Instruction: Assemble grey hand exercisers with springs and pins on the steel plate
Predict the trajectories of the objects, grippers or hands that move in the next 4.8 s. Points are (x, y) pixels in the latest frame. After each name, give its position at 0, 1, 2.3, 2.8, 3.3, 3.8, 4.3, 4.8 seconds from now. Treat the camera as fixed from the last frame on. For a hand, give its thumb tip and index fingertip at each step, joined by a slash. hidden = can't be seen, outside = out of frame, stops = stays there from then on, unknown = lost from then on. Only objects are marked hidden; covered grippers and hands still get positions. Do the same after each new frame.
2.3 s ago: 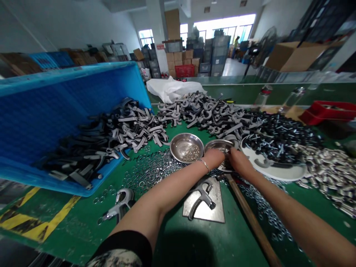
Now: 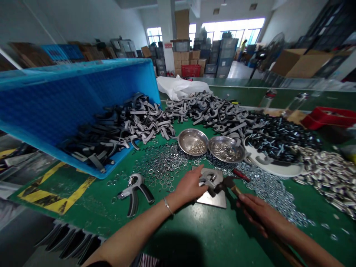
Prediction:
grey hand exerciser: (210, 180) (203, 188) stops
wooden-handled claw hammer: (253, 211) (247, 206) stops
red-handled screwdriver: (240, 175) (217, 167) (210, 173) (250, 165) (251, 176) stops
left hand: (207, 186)/(205, 167) (201, 189)/(199, 179) (202, 189)/(199, 179) (204, 185)/(201, 176) (193, 146)/(193, 148) (194, 143)/(194, 144) (200, 180)/(200, 181) (202, 185)/(202, 184)
right hand: (238, 193)/(236, 205) (209, 166)/(210, 170) (203, 175)/(206, 175) (244, 169)/(251, 175) (197, 148)/(197, 149) (195, 145)/(195, 146) (215, 173)/(215, 178) (207, 183)/(205, 184)

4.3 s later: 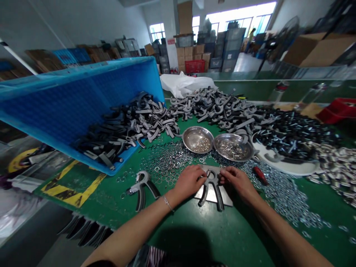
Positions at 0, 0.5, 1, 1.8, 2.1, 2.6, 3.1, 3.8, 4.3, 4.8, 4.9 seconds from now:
wooden-handled claw hammer: (255, 205) (255, 205) (255, 205) (251, 202) (249, 201) (234, 191) (246, 198) (238, 194) (236, 189) (247, 187) (249, 185)
left hand: (206, 178)/(206, 179) (208, 182)/(207, 182) (204, 187)/(209, 179) (201, 146)/(200, 145) (199, 144)/(199, 145) (197, 156)/(198, 156) (205, 185)/(212, 180) (200, 174)/(201, 174) (200, 167)/(201, 169) (210, 163)/(211, 167) (212, 164)/(212, 167)
right hand: (221, 171)/(221, 175) (213, 181)/(211, 182) (215, 185)/(209, 181) unknown

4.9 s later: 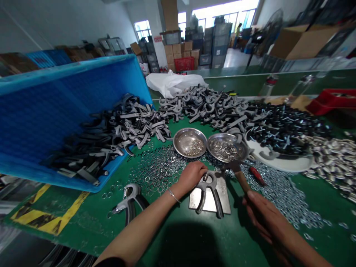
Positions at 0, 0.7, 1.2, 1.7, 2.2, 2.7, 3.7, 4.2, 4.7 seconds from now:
grey hand exerciser: (209, 191) (211, 192) (208, 192) (207, 199) (208, 197) (203, 195) (203, 199) stops
wooden-handled claw hammer: (247, 191) (247, 201) (231, 179) (268, 226) stops
red-handled screwdriver: (256, 175) (256, 175) (256, 175) (256, 175) (255, 174) (298, 180) (211, 182) (209, 186) (243, 164)
left hand: (206, 169)/(207, 173) (208, 176)/(208, 171) (199, 184)/(199, 185) (212, 187)/(214, 182) (230, 174)/(228, 174) (240, 203)/(241, 203) (205, 214)/(209, 210) (205, 209)/(209, 206) (200, 196)/(201, 196)
right hand: (247, 193)/(242, 206) (246, 200)/(244, 214) (230, 180)/(231, 190) (274, 228)/(275, 246) (256, 179)/(259, 180) (280, 177)/(277, 180) (205, 185)/(208, 184) (205, 186)/(206, 184) (237, 170)/(237, 171)

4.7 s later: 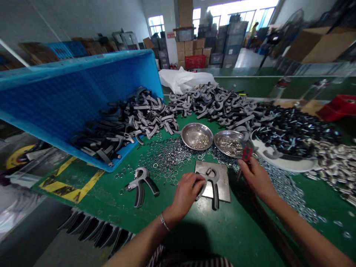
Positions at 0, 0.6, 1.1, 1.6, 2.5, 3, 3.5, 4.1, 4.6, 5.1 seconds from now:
grey hand exerciser: (209, 184) (211, 184) (213, 185) (211, 184) (209, 184) (156, 180) hidden hidden hidden hidden
wooden-handled claw hammer: (260, 215) (261, 213) (262, 212) (266, 219) (239, 173) (244, 186) (249, 198) (254, 210) stops
red-handled screwdriver: (246, 157) (252, 172) (252, 172) (252, 172) (252, 172) hidden hidden hidden hidden hidden
left hand: (204, 182)/(205, 182) (212, 178)/(211, 178) (214, 182)/(213, 182) (206, 179)/(213, 177) (203, 175)/(202, 176) (152, 181)/(152, 178) (184, 164)/(189, 165) (191, 159)/(192, 160) unknown
right hand: (240, 162)/(239, 164) (262, 205)/(257, 202) (263, 214)/(258, 207) (271, 232)/(259, 225) (236, 182)/(237, 189) unknown

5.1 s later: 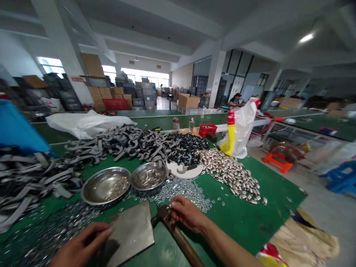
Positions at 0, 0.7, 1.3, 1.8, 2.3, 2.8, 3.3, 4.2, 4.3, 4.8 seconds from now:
steel coil spring: (170, 207) (125, 263) (126, 256) (125, 252) (123, 249) (121, 245) outside (70, 262) (75, 259) (94, 248)
grey exerciser handle half: hidden hidden hidden hidden hidden outside outside outside outside (110, 255)
left hand: (119, 229)/(117, 234) (121, 254)/(124, 263) (118, 260)/(121, 265) outside outside outside/(100, 257) outside (78, 256)/(89, 254) (81, 255)/(92, 253) (103, 243)/(112, 244)
right hand: (176, 200)/(175, 202) (124, 252)/(131, 256) (127, 257)/(128, 251) unknown

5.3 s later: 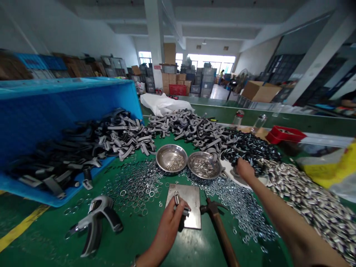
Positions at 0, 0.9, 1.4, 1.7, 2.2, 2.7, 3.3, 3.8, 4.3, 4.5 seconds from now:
wooden-handled claw hammer: (222, 234) (222, 234) (222, 234) (222, 234) (222, 234) (222, 234) (222, 234) (224, 231) (222, 232) (222, 224)
steel coil spring: (177, 200) (163, 205) (168, 209) (171, 211) (169, 213) (180, 236) (181, 233) (189, 195) stops
grey exerciser handle half: (182, 212) (172, 219) (170, 222) (172, 232) (173, 228) (182, 241) (187, 234) (179, 204) stops
left hand: (185, 199)/(187, 206) (166, 208)/(173, 212) (174, 216)/(172, 219) (175, 218)/(173, 222) (173, 221)/(174, 224) (181, 226)/(184, 227) (187, 228)/(188, 231) (199, 183)/(197, 180) (204, 167)/(205, 169) (206, 164)/(207, 165)
right hand: (235, 162)/(238, 160) (186, 228)/(184, 219) (177, 223)/(178, 244) (180, 224)/(180, 254) (175, 238)/(177, 245) (185, 227)/(185, 255) (192, 229)/(189, 257) (212, 246)/(211, 263) (222, 243)/(222, 233) (221, 231)/(221, 225)

